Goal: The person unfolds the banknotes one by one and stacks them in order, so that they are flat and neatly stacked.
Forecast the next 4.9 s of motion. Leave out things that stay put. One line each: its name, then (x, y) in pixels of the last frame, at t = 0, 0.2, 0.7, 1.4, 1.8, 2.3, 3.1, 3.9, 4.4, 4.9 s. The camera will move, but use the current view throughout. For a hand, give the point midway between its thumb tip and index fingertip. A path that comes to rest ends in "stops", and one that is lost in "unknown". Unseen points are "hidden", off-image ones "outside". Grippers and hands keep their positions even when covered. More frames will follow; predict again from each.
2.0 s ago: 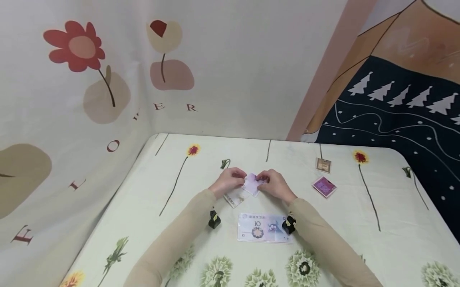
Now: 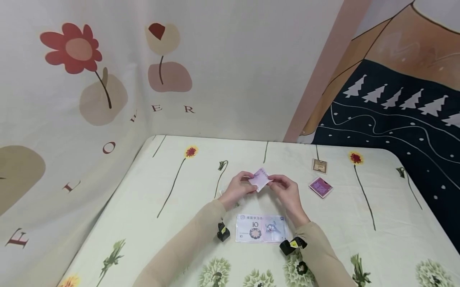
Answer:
light purple 5 banknote: (259, 179) (262, 181) (266, 183) (267, 192) (267, 193) (267, 192) (268, 192) (267, 197) (267, 203) (264, 212)
left hand: (250, 183) (253, 187) (259, 188) (262, 190) (261, 191) (260, 190) (249, 181) (242, 191) (241, 199) (238, 209)
right hand: (264, 182) (264, 183) (265, 185) (263, 183) (263, 184) (266, 184) (276, 190) (278, 195) (278, 200) (274, 207)

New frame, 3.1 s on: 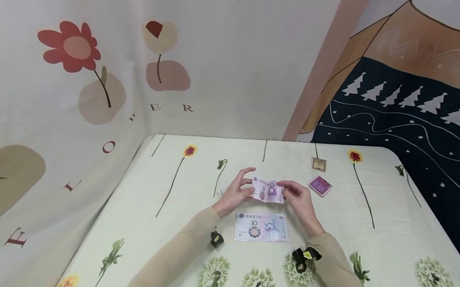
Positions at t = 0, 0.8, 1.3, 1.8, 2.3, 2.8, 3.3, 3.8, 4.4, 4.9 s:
light purple 5 banknote: (267, 191) (266, 195) (266, 202) (263, 210) (262, 219) (261, 223) stops
left hand: (248, 179) (241, 190) (240, 197) (237, 208) (235, 217) (235, 220) (235, 222) stops
right hand: (275, 188) (277, 193) (277, 199) (273, 206) (271, 214) (270, 220) (269, 222) (269, 222) (270, 223) (264, 232)

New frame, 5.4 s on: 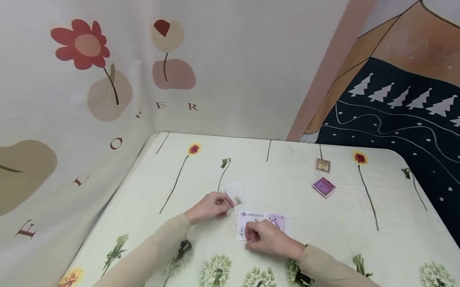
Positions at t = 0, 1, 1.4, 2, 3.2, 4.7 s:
pale green 1 banknote: (234, 194) (234, 194) (235, 193) (235, 194) (236, 194) (248, 187)
left hand: (224, 208) (220, 188) (222, 187) (223, 187) (227, 186) (241, 181)
right hand: (241, 245) (230, 240) (235, 223) (236, 200) (237, 193) (252, 182)

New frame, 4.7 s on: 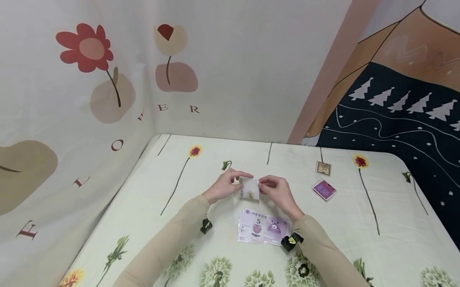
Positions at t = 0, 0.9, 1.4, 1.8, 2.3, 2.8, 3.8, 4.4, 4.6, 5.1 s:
pale green 1 banknote: (249, 189) (252, 185) (257, 187) (261, 188) (262, 191) (263, 202) (263, 222) stops
left hand: (242, 183) (244, 184) (247, 188) (248, 189) (242, 190) (241, 197) (241, 220) (242, 217) (240, 219) (239, 221)
right hand: (253, 184) (249, 189) (254, 186) (263, 184) (272, 190) (275, 201) (274, 223) stops

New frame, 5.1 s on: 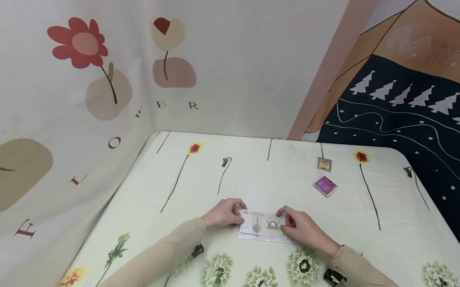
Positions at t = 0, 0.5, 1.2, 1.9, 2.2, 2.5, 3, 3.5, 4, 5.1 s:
dark magenta banknote: (325, 186) (325, 186) (325, 186) (323, 185) (323, 185) (324, 185) (322, 185) (322, 185) (322, 185) (317, 191)
left hand: (239, 218) (236, 215) (238, 212) (251, 202) (258, 199) (263, 197) (284, 196) (300, 189) (312, 183) (306, 186)
right hand: (272, 222) (276, 217) (291, 201) (316, 187) (320, 185) (322, 187) (320, 187) (319, 187) (317, 187) (314, 191)

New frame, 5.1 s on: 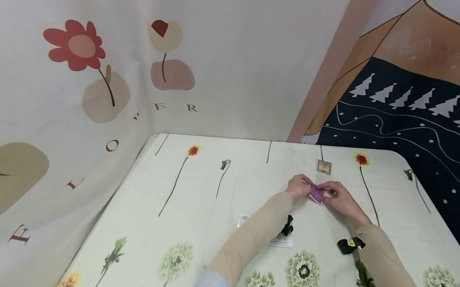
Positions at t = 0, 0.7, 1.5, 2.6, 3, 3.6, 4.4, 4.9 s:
dark magenta banknote: (316, 194) (306, 187) (300, 186) (288, 196) (286, 198) (277, 200) (266, 221) (265, 228)
left hand: (305, 189) (294, 187) (295, 189) (278, 190) (269, 191) (252, 193) (239, 216) (239, 224)
right hand: (314, 194) (309, 192) (301, 186) (293, 190) (294, 194) (291, 198) (279, 215) (278, 223)

